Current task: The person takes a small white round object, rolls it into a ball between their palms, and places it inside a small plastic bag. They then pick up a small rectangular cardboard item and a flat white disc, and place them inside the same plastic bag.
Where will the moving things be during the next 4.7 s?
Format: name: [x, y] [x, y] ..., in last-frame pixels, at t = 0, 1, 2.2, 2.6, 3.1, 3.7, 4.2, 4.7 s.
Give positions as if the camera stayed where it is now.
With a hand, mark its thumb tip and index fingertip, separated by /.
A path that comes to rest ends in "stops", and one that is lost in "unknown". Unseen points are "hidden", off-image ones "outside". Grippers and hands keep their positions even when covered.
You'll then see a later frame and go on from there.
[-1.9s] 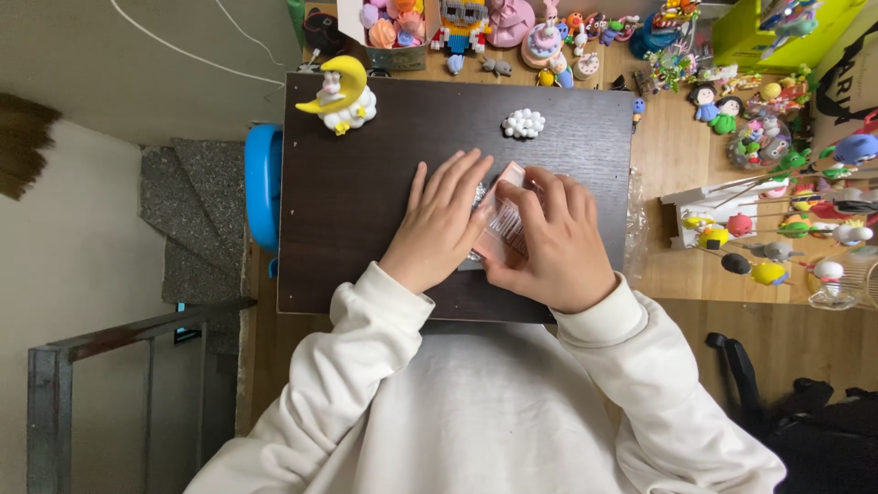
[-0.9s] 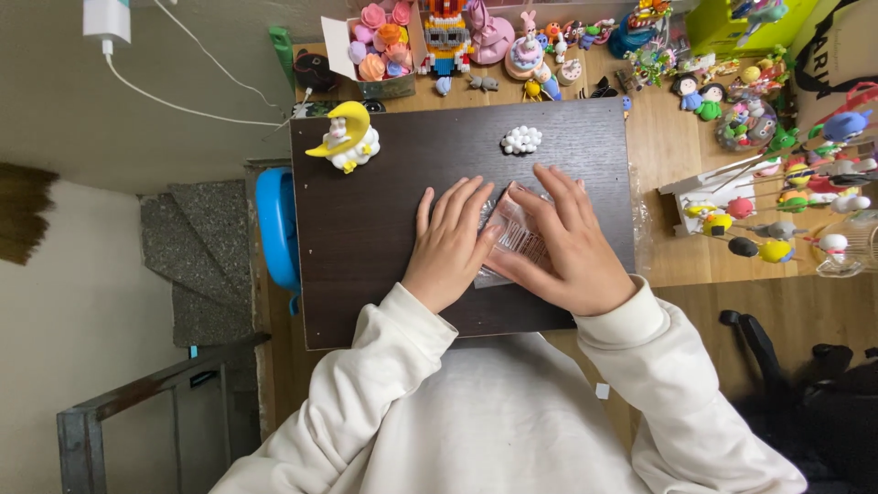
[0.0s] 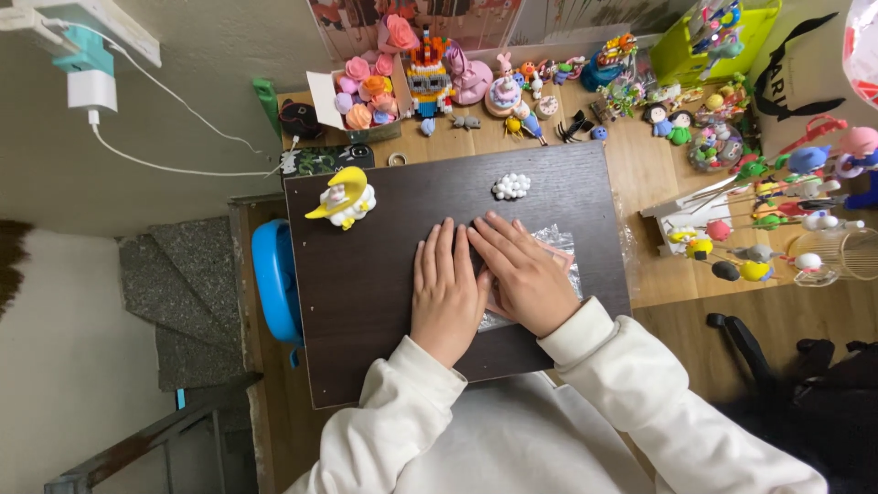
pink eyeshadow palette: [521, 272] [521, 270] [513, 279] [584, 261] [596, 279] [541, 338] [349, 299] [328, 306]
clear plastic bag: [551, 261] [551, 261] [551, 261] [551, 261] [519, 284] [428, 317] [245, 312] [245, 312]
flat white clay disc: hidden hidden hidden [504, 281] [501, 280] [434, 299] hidden hidden
left hand: [487, 272]/[463, 231] [487, 268]/[461, 230] [490, 323]/[447, 289] [484, 313]/[433, 268] [475, 318]/[440, 277] [397, 327]/[391, 272] [288, 313]/[280, 279] [308, 317]/[285, 275]
right hand: [490, 263]/[463, 233] [488, 259]/[462, 230] [504, 322]/[517, 240] [569, 312]/[599, 211] [595, 314]/[617, 234] [518, 363]/[569, 305] [342, 342]/[345, 274] [318, 349]/[320, 282]

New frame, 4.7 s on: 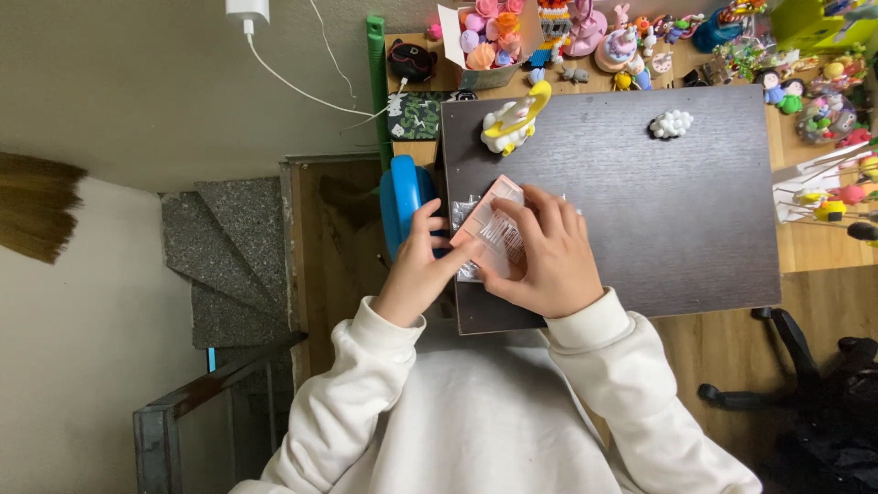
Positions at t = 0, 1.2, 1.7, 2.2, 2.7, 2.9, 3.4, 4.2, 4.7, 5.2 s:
pink eyeshadow palette: [499, 229] [512, 229] [513, 227] [510, 225] [510, 222] [506, 225] [493, 228] [675, 225] stops
clear plastic bag: [471, 233] [471, 233] [471, 233] [471, 233] [471, 233] [471, 233] [471, 233] [516, 245] [565, 265] [616, 240]
flat white clay disc: hidden hidden hidden hidden hidden hidden hidden [491, 242] [515, 252] [553, 224]
left hand: [472, 242]/[438, 202] [473, 245]/[459, 229] [471, 245]/[459, 236] [468, 246]/[459, 236] [468, 242]/[459, 236] [472, 242]/[458, 229] [469, 263]/[444, 224] [466, 262]/[450, 237] [473, 259]/[475, 258] [550, 213]/[556, 213]
right hand: [482, 274]/[497, 204] [433, 205]/[428, 203] [434, 200]/[430, 203] [431, 195]/[427, 203] [431, 193]/[426, 201] [448, 194]/[426, 200] [473, 275]/[504, 195] [641, 248]/[711, 211] [634, 250]/[717, 211] [574, 261]/[594, 206]

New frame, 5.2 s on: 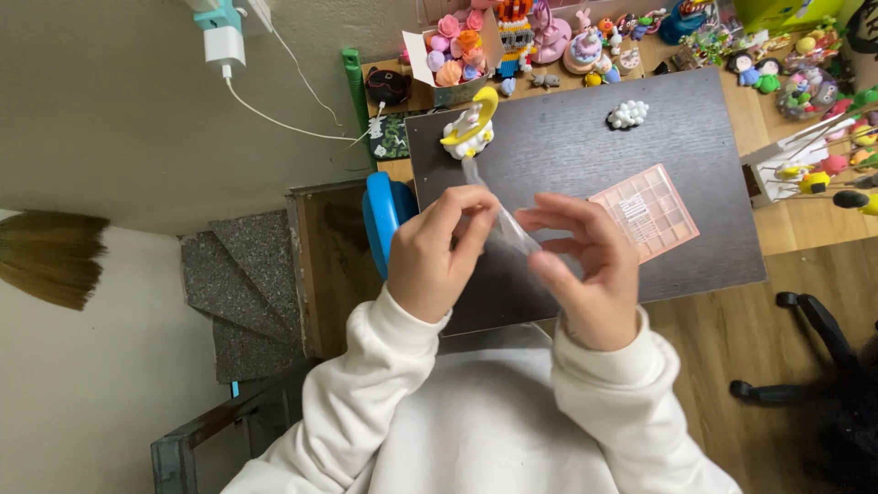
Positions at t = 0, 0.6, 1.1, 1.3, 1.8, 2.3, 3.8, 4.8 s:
clear plastic bag: [499, 217] [489, 173] [489, 238] [485, 252] [480, 268] [523, 255] outside [746, 156]
flat white clay disc: [499, 220] [505, 221] [510, 222] [528, 224] [537, 233] [548, 234] [770, 260] [607, 217]
left hand: [493, 209]/[498, 208] [506, 241]/[489, 225] [438, 230]/[444, 229] [407, 228]/[413, 230] [392, 232]/[396, 239] [402, 238]/[416, 237] [686, 274]/[657, 220] [650, 255]/[596, 195]
right hand: [524, 252]/[539, 199] [501, 248]/[506, 238] [571, 222]/[574, 217] [592, 214]/[587, 212] [581, 212]/[573, 215] [596, 214]/[590, 214] [799, 271]/[763, 239] [630, 239]/[618, 235]

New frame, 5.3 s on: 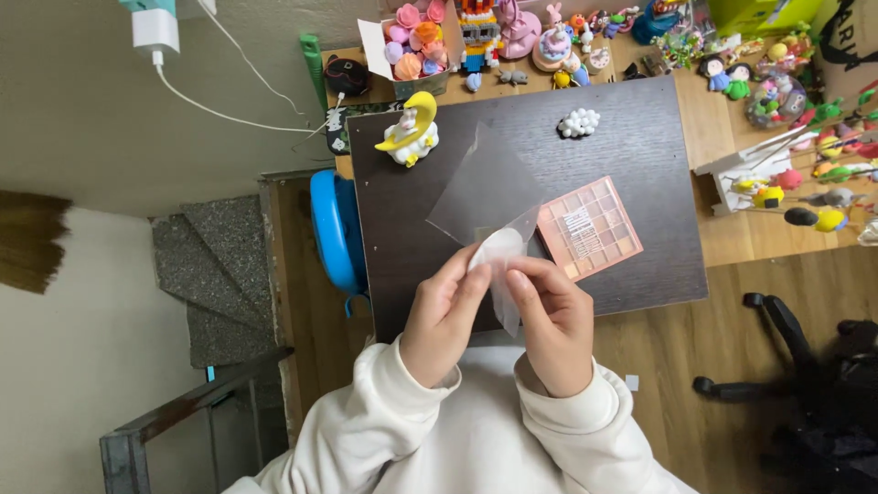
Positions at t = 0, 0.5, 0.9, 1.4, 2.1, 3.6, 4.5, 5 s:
pink eyeshadow palette: [587, 229] [587, 229] [587, 229] [587, 229] [587, 229] [587, 229] [594, 224] [627, 225]
clear plastic bag: [491, 213] [479, 249] [513, 265] [621, 295] [783, 326] [657, 143] [664, 138] [664, 138]
flat white clay disc: [495, 252] [475, 254] [465, 249] [471, 241] [491, 236] [462, 236] [424, 256] [475, 278]
left hand: [484, 265]/[499, 237] [454, 258]/[473, 245] [445, 244]/[466, 237] [478, 243]/[474, 230] [494, 236]/[485, 216] [470, 225]/[475, 218] [429, 252]/[420, 217] [486, 276]/[479, 229]
right hand: [513, 273]/[503, 264] [540, 263]/[529, 252] [597, 254]/[585, 241] [718, 295]/[703, 285] outside/[876, 326] [700, 201]/[746, 192] [558, 252]/[625, 188] [578, 254]/[660, 200]

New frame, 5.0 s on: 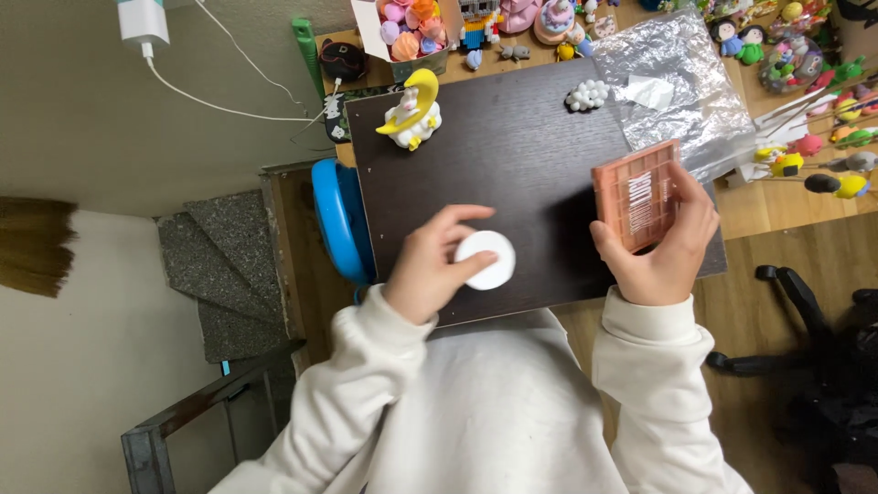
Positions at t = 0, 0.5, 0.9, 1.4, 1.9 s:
pink eyeshadow palette: [639, 196] [654, 216] [605, 219] [526, 231] [527, 243]
flat white clay disc: [484, 259] [529, 241] [527, 242] hidden hidden
left hand: [495, 257]/[486, 209] [536, 224]/[543, 204] [492, 223]/[505, 193] [503, 252]/[512, 212] [434, 205]/[465, 157]
right hand: [589, 229]/[674, 168] [611, 241]/[690, 186] [559, 260]/[627, 188] [501, 276]/[525, 206] [513, 304]/[538, 210]

